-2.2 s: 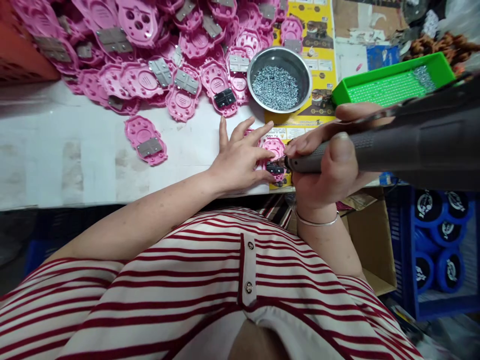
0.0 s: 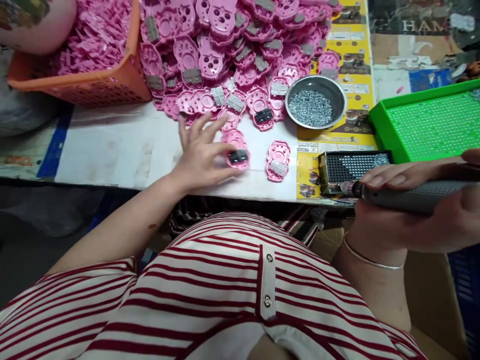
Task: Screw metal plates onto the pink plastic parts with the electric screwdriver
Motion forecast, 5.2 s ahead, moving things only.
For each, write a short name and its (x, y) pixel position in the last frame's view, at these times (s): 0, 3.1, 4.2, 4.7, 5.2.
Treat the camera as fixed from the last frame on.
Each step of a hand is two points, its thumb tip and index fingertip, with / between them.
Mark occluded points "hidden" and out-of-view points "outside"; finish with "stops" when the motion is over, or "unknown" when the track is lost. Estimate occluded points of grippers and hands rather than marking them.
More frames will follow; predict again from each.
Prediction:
grey electric screwdriver: hidden hidden (464, 195) (459, 193) (450, 190)
pink plastic part with shiny plate: (236, 151) (220, 154) stops
pink plastic part with silver plate: (277, 161) (305, 181) stops
left hand: (246, 170)/(238, 154) (306, 198)/(309, 182) (301, 189)/(300, 186) stops

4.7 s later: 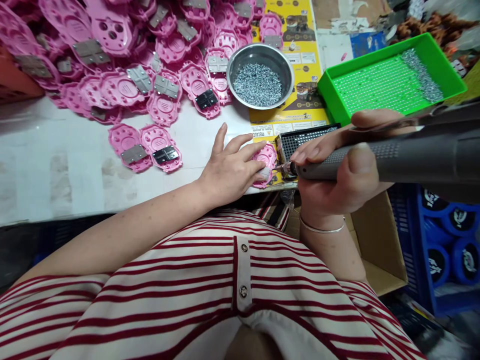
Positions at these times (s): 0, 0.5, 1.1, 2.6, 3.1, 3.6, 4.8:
grey electric screwdriver: (390, 160) (383, 157) (383, 163) (431, 167) (458, 171) (449, 175) (384, 163)
left hand: (263, 171)/(263, 169) (263, 171)/(265, 169) (262, 172)/(264, 168) (263, 172)/(266, 167) (264, 172)/(266, 168) (267, 182)/(265, 168) (264, 178)/(263, 168)
right hand: (350, 151)/(360, 119) (331, 152)/(339, 118) (341, 154)/(350, 124) (390, 155)/(404, 111) (412, 149)/(424, 128) (427, 149)/(453, 124) (298, 162)/(303, 130)

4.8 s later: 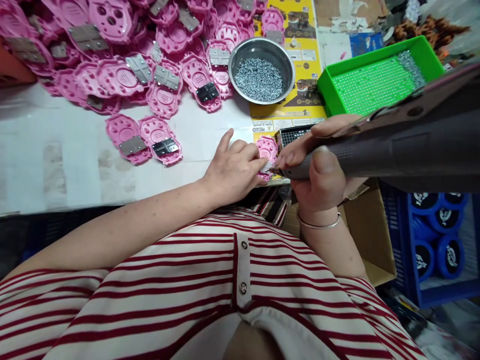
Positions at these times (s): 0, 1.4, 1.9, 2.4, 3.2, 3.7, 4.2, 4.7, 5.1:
grey electric screwdriver: (383, 155) (454, 171) hidden hidden (374, 158) (359, 139) (355, 138) (365, 163) (366, 158)
pink plastic part with silver plate: (266, 159) (264, 158) (265, 155) (264, 155) (264, 155) (264, 155) (265, 154) (250, 145) (251, 146)
left hand: (263, 173)/(262, 163) (273, 180)/(270, 151) (273, 173)/(272, 173) (270, 173)/(268, 174) (255, 173)/(251, 173) (256, 172)/(253, 172) (257, 172)/(253, 172) stops
right hand: (300, 154)/(305, 123) (475, 153)/(474, 124) unknown

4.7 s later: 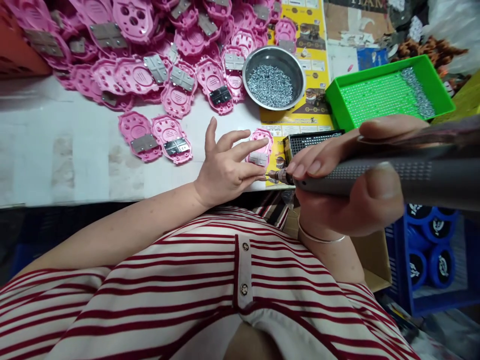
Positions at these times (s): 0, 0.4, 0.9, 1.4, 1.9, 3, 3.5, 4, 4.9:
grey electric screwdriver: (390, 178) (391, 174) (378, 162) (372, 156) (386, 176) (386, 176) (376, 161) (369, 150) (376, 172)
pink plastic part with silver plate: (259, 150) (260, 150) (269, 158) (269, 158) (260, 152) (260, 152) (268, 158) stops
right hand: (357, 175)/(371, 128) (377, 164)/(381, 125) (322, 169)/(340, 125) (307, 160)/(308, 118) (309, 170)/(348, 83) (293, 166)/(360, 61) (313, 166)/(324, 114) (295, 149)/(295, 119) (319, 171)/(328, 134)

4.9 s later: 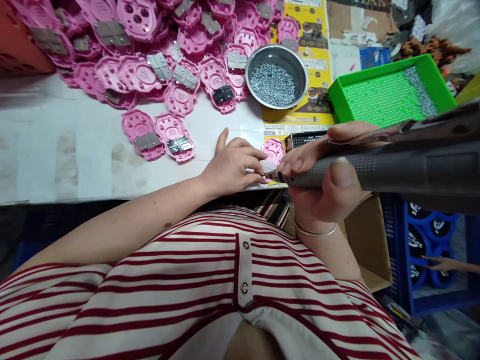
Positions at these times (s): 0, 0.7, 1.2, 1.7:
grey electric screwdriver: (383, 170) (375, 142) hidden hidden
left hand: (265, 178)/(263, 177) (266, 177)/(271, 127) (266, 176)/(274, 128) (267, 177)/(276, 134)
right hand: (324, 169)/(334, 132) (320, 139)/(325, 102) unknown

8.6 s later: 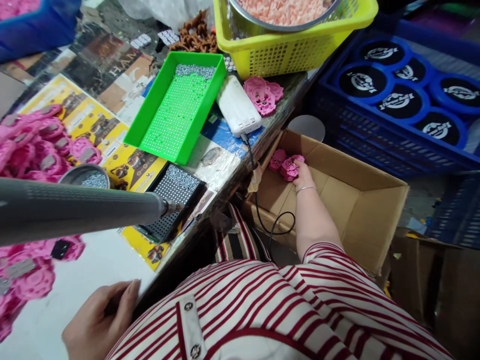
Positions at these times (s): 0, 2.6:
left hand: (136, 285)/(134, 287) outside
right hand: (295, 153)/(290, 155) outside

